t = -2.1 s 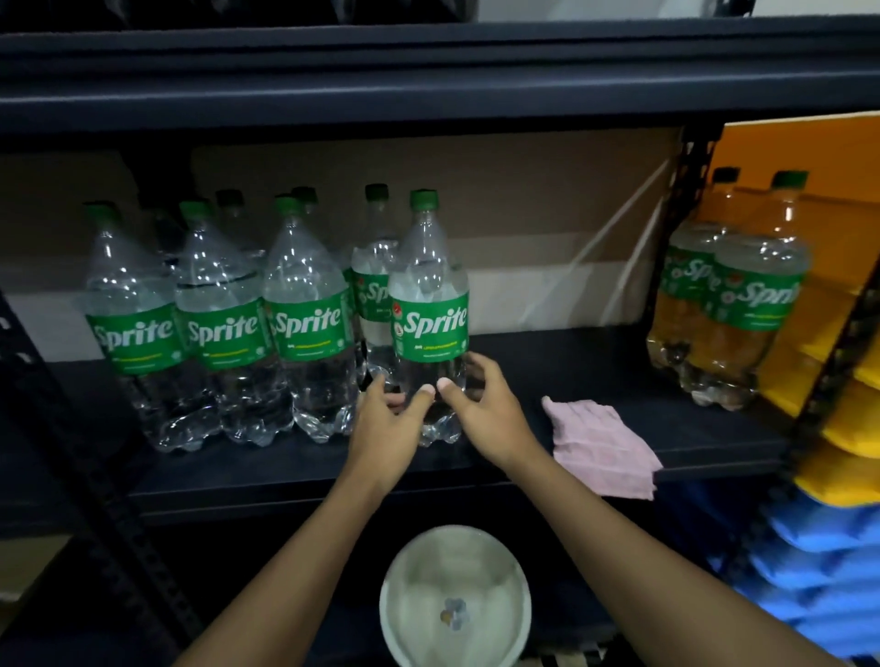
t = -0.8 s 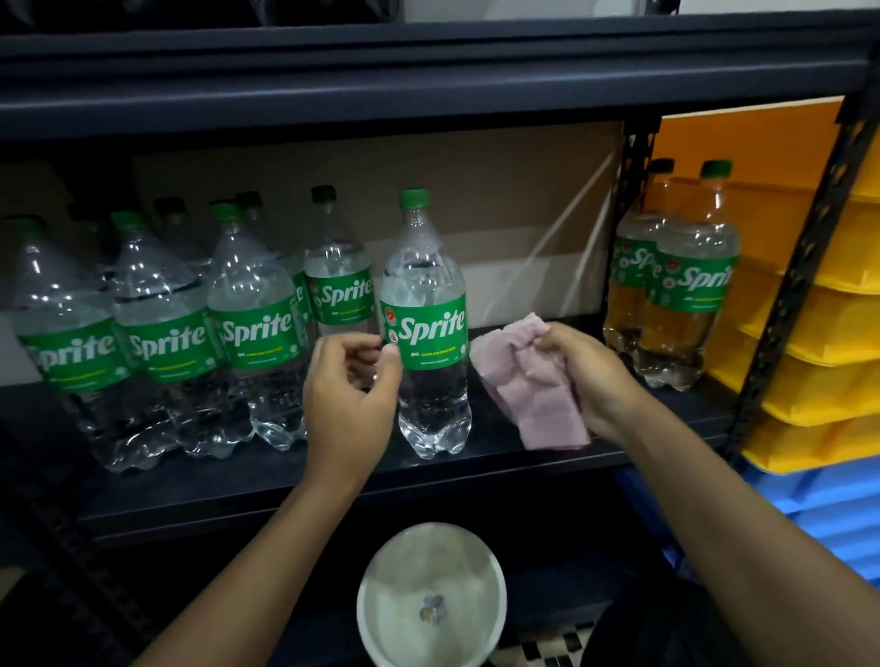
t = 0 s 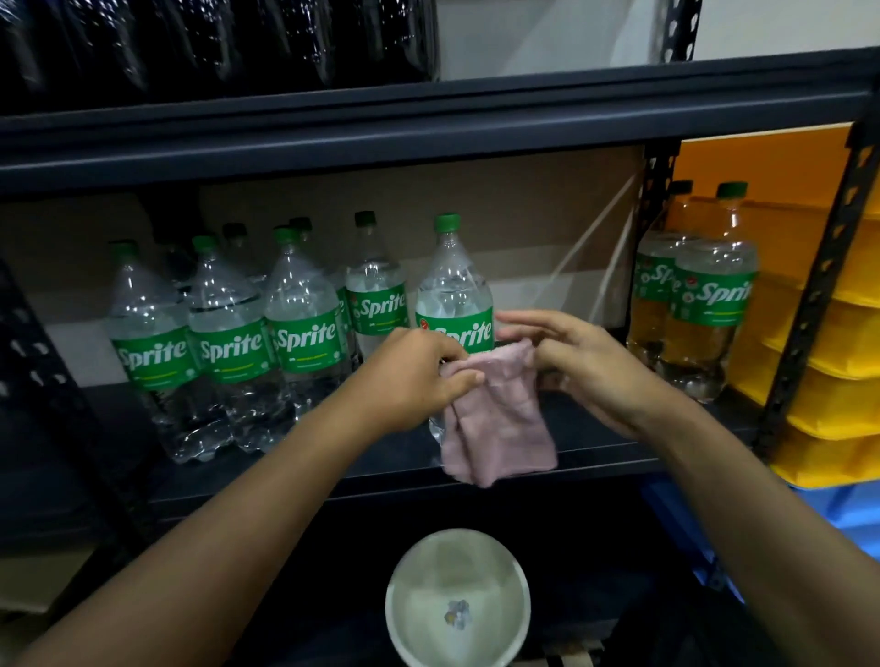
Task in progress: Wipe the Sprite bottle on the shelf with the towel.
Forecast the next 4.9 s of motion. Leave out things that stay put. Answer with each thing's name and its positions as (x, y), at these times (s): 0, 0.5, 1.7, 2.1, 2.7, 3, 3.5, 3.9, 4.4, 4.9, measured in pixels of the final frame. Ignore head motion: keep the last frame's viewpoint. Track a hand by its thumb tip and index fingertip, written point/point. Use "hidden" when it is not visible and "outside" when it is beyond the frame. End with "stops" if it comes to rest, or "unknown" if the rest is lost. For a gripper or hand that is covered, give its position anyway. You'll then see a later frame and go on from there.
pink towel: (495, 413) (443, 444) (512, 338) (459, 344) (424, 218) (446, 264) (473, 349) (460, 237) (481, 385) (460, 257)
left hand: (480, 372)/(456, 389) (429, 388)/(422, 401) (409, 260)/(423, 271) (416, 304)/(457, 310) (413, 293)/(457, 298) (430, 267)/(460, 277) (425, 260)/(456, 284) (423, 263)/(465, 275) (437, 264)/(439, 289) (418, 264)/(453, 280)
right hand: (523, 355)/(493, 323) (450, 390)/(478, 397) (518, 321)/(489, 306) (447, 376)/(462, 316) (422, 224)/(431, 224) (445, 292)/(464, 237) (461, 367)/(497, 321) (456, 234)/(450, 231) (462, 396)/(504, 352) (462, 246)/(448, 247)

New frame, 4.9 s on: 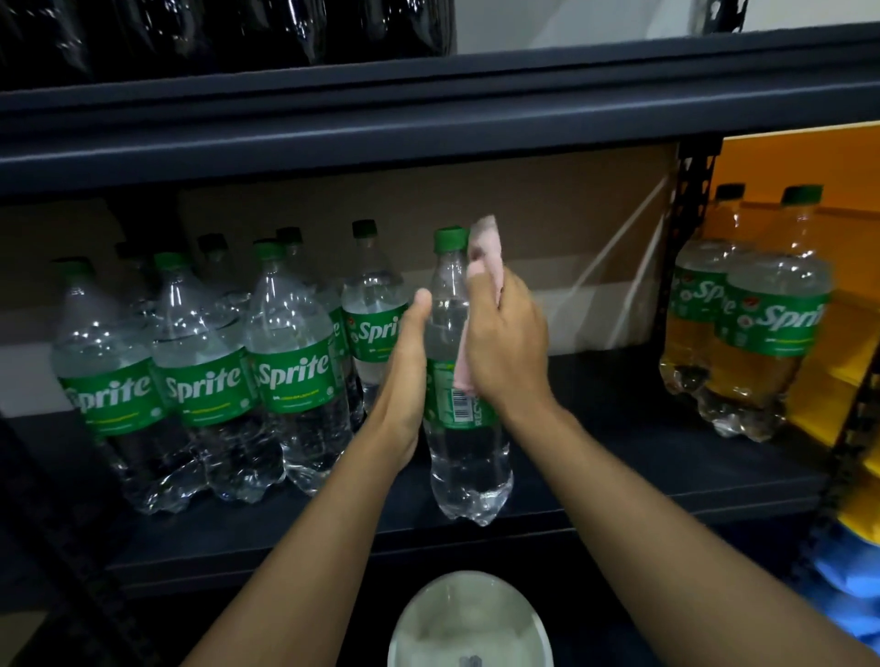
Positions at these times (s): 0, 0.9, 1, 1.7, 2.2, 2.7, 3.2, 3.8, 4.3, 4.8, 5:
large clear Sprite bottle: (459, 385) (457, 386) (454, 387) (451, 381) (445, 383) (448, 383) (442, 386) (449, 382) (431, 383) (445, 380) (441, 379)
pink towel: (483, 282) (466, 299) (468, 302) (485, 359) (475, 343) (485, 347) (470, 336) (481, 380) (439, 298) (469, 408) (457, 317)
left hand: (428, 287)/(469, 304) (413, 300)/(467, 312) (428, 290)/(468, 304) (431, 297)/(470, 315) (444, 293)/(450, 299) (433, 289)/(441, 297) (439, 294)/(435, 303) (430, 289)/(443, 303) (406, 302)/(442, 319) (392, 317)/(418, 330) (398, 332)/(424, 336)
right hand: (482, 265)/(464, 265) (459, 247)/(448, 239) (459, 263)/(454, 249) (478, 343)/(497, 298) (465, 338)/(494, 288) (473, 343)/(499, 290) (460, 334)/(489, 281) (469, 374)/(503, 319) (445, 285)/(453, 253) (465, 399)/(498, 346) (459, 289)/(462, 256)

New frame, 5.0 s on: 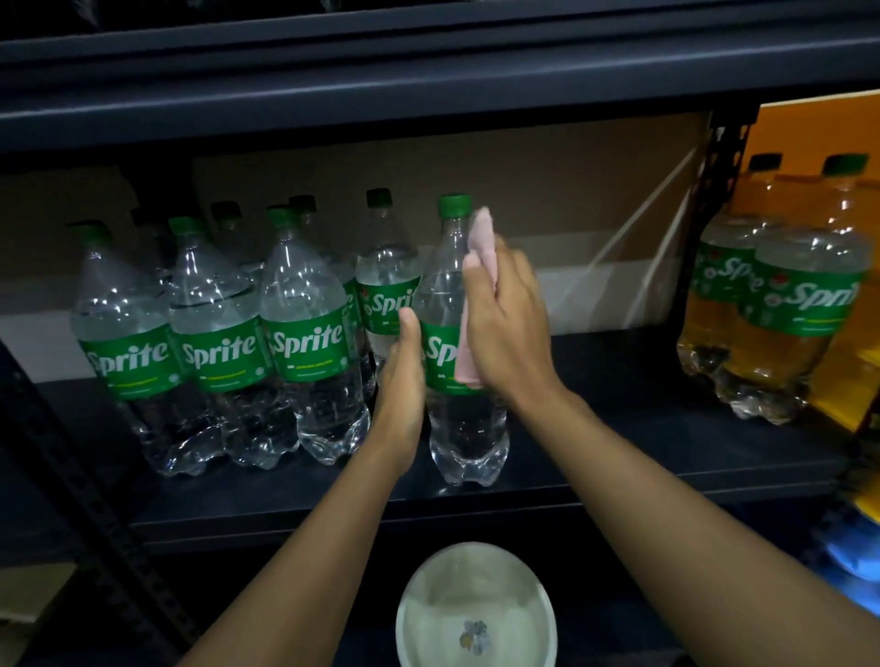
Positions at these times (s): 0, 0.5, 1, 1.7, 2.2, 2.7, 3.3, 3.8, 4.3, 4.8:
large clear Sprite bottle: (455, 351) (470, 349) (519, 374) (504, 384) (475, 344) (471, 341) (462, 337) (512, 310) (623, 286) (668, 281)
pink towel: (477, 282) (509, 426) (654, 432) (649, 432) (599, 408) (621, 463) (613, 471) stops
left hand: (413, 302)/(438, 308) (519, 377)/(445, 347) (501, 324)/(559, 361) (522, 323)/(530, 372) (507, 342)/(449, 349) (521, 364)/(429, 336) (464, 428)/(440, 403) (505, 388)/(480, 377) (605, 356)/(579, 346) (648, 353)/(621, 343)
right hand: (477, 258)/(480, 225) (521, 365)/(488, 368) (639, 418)/(612, 376) (655, 376)/(612, 375) (589, 387)/(591, 379) (550, 453)/(569, 433) (473, 405)/(484, 383) (527, 384)/(534, 375) (626, 359)/(638, 352) (668, 362)/(675, 354)

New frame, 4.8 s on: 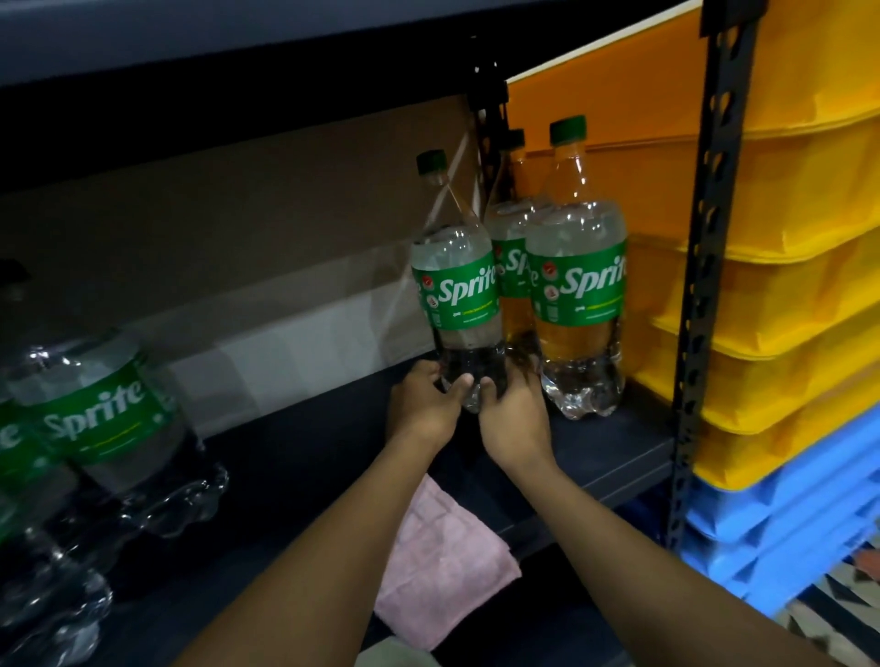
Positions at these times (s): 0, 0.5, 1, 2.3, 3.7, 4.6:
large clear Sprite bottle: (96, 413) (96, 413) (103, 411) (147, 477) (103, 529) (147, 502)
pink towel: (437, 561) (437, 561) (437, 561) (437, 561) outside (98, 641)
left hand: (466, 374)/(443, 366) (413, 407)/(403, 386) (158, 510)/(141, 495) (199, 592)/(136, 591) outside/(97, 369) outside/(131, 395)
right hand: (488, 378)/(498, 364) (477, 408)/(487, 393) (202, 491)/(215, 464) (187, 614)/(226, 522) outside (146, 626)/(197, 518)

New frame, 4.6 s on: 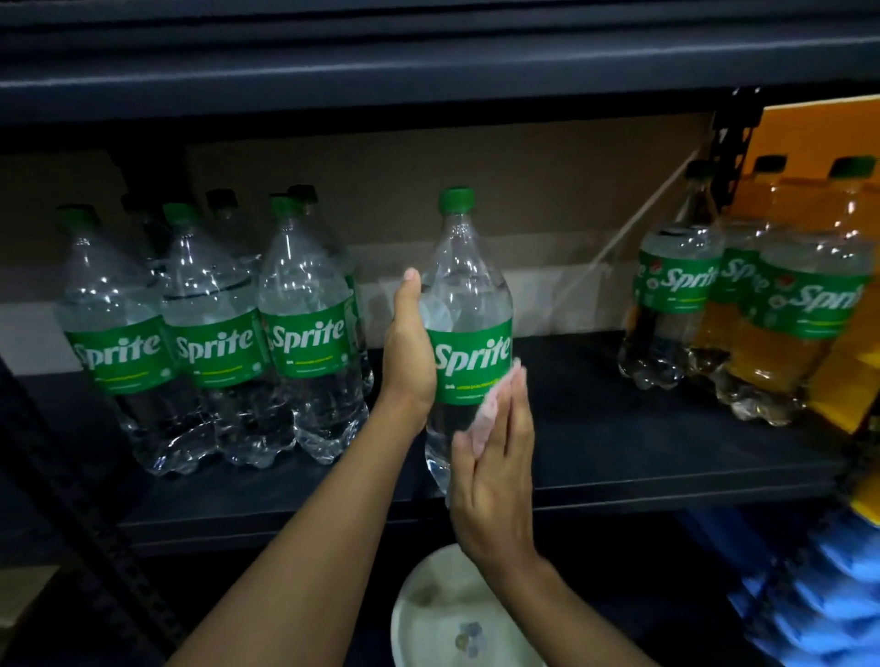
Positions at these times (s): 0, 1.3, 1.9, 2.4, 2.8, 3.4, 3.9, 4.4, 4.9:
pink towel: (491, 413) (486, 437) (482, 311) (487, 391) (477, 264) (490, 415) (479, 274) (491, 403) (480, 279)
left hand: (412, 271)/(461, 288) (437, 268)/(438, 296) (439, 268)/(436, 279) (429, 271)/(442, 294) (423, 268)/(466, 287) (439, 274)/(443, 295) (455, 276)/(497, 296) (436, 277)/(450, 302) (447, 267)/(473, 280)
right hand: (466, 428)/(517, 373) (482, 425)/(525, 374) (476, 309)/(508, 257) (485, 375)/(522, 318) (478, 236)/(490, 188) (496, 398)/(522, 350) (478, 262)/(489, 224) (486, 391)/(519, 341) (484, 259)/(473, 244)

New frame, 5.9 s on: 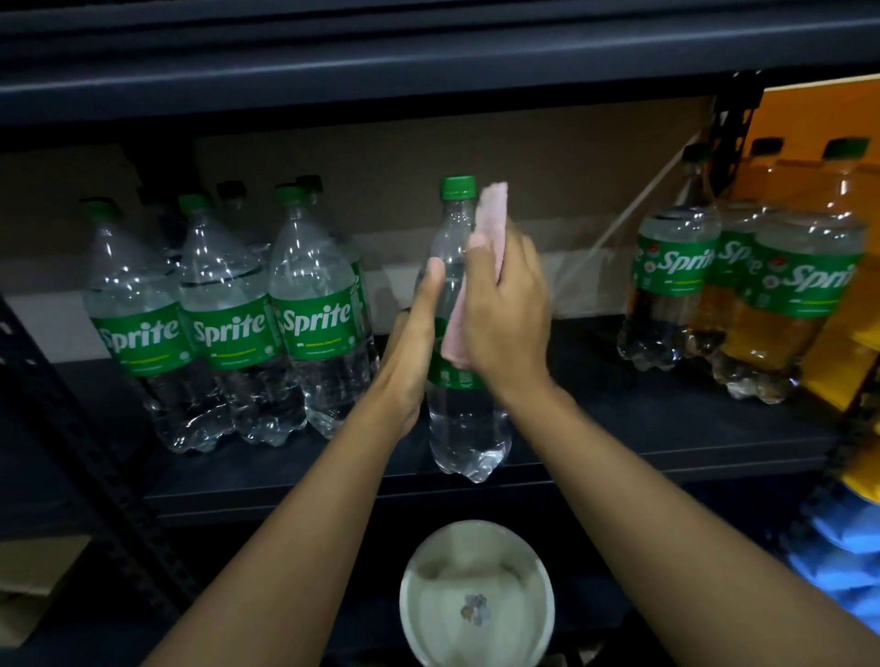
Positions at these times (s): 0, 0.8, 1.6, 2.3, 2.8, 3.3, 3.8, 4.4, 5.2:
large clear Sprite bottle: (458, 342) (462, 337) (469, 338) (478, 326) (545, 325) (549, 325) (490, 330) (444, 322) (454, 325)
pink towel: (483, 259) (474, 258) (495, 391) (526, 398) (649, 366) (709, 356) (588, 422) (593, 442) (601, 454)
left hand: (433, 249)/(469, 262) (416, 247)/(448, 266) (415, 267)/(442, 278) (522, 335)/(468, 331) (519, 275)/(608, 323) (535, 267)/(594, 320) (523, 291)/(482, 322) (489, 326)/(424, 333) (479, 371)/(404, 333)
right hand: (481, 238)/(475, 222) (476, 208)/(462, 210) (488, 380)/(523, 334) (531, 367)/(512, 352) (646, 344)/(621, 333) (698, 332)/(661, 339) (594, 374)/(565, 373) (543, 436)/(558, 416) (500, 426)/(521, 383)

